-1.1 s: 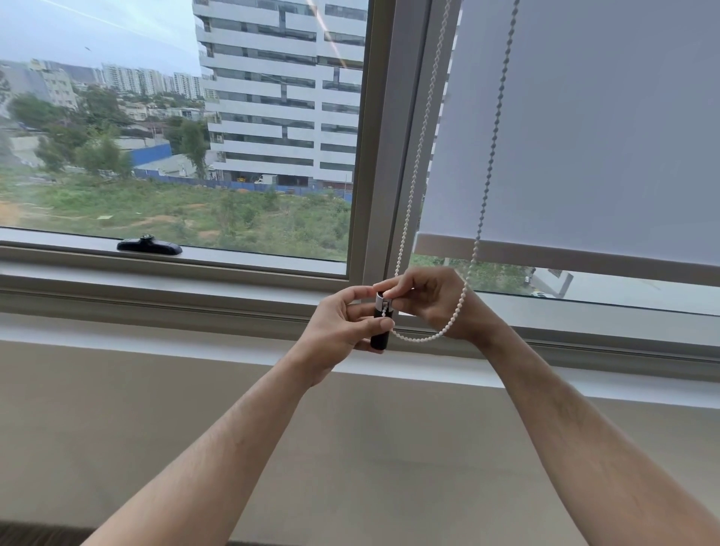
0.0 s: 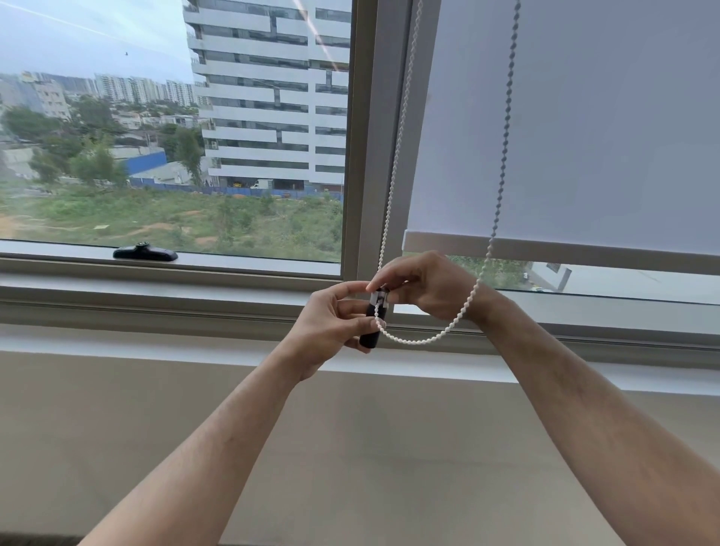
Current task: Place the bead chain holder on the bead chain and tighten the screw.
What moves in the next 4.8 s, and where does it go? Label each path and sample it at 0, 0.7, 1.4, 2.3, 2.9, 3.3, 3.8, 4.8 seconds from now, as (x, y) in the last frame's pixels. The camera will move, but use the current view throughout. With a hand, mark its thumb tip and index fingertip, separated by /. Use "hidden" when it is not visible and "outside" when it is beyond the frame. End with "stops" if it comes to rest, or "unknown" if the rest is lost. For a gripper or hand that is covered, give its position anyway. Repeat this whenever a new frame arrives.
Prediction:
black bead chain holder with clear top: (374, 319) (373, 312) (369, 306) (363, 304) (360, 306) (360, 301) (362, 308) (380, 351)
white bead chain loop: (385, 236) (366, 232) (369, 229) (366, 228) (383, 229) (382, 227) (373, 229) (387, 243)
left hand: (381, 324)/(380, 292) (380, 316)/(374, 278) (379, 311)/(367, 272) (375, 310)/(371, 291) (370, 306)/(371, 293) (370, 303)/(370, 292) (374, 313)/(370, 300) (386, 355)/(379, 339)
right hand: (388, 297)/(370, 288) (380, 291)/(370, 278) (379, 288)/(373, 279) (380, 287)/(373, 276) (381, 292)/(373, 280) (374, 286)/(370, 281) (371, 294)/(371, 291) (378, 357)/(373, 340)

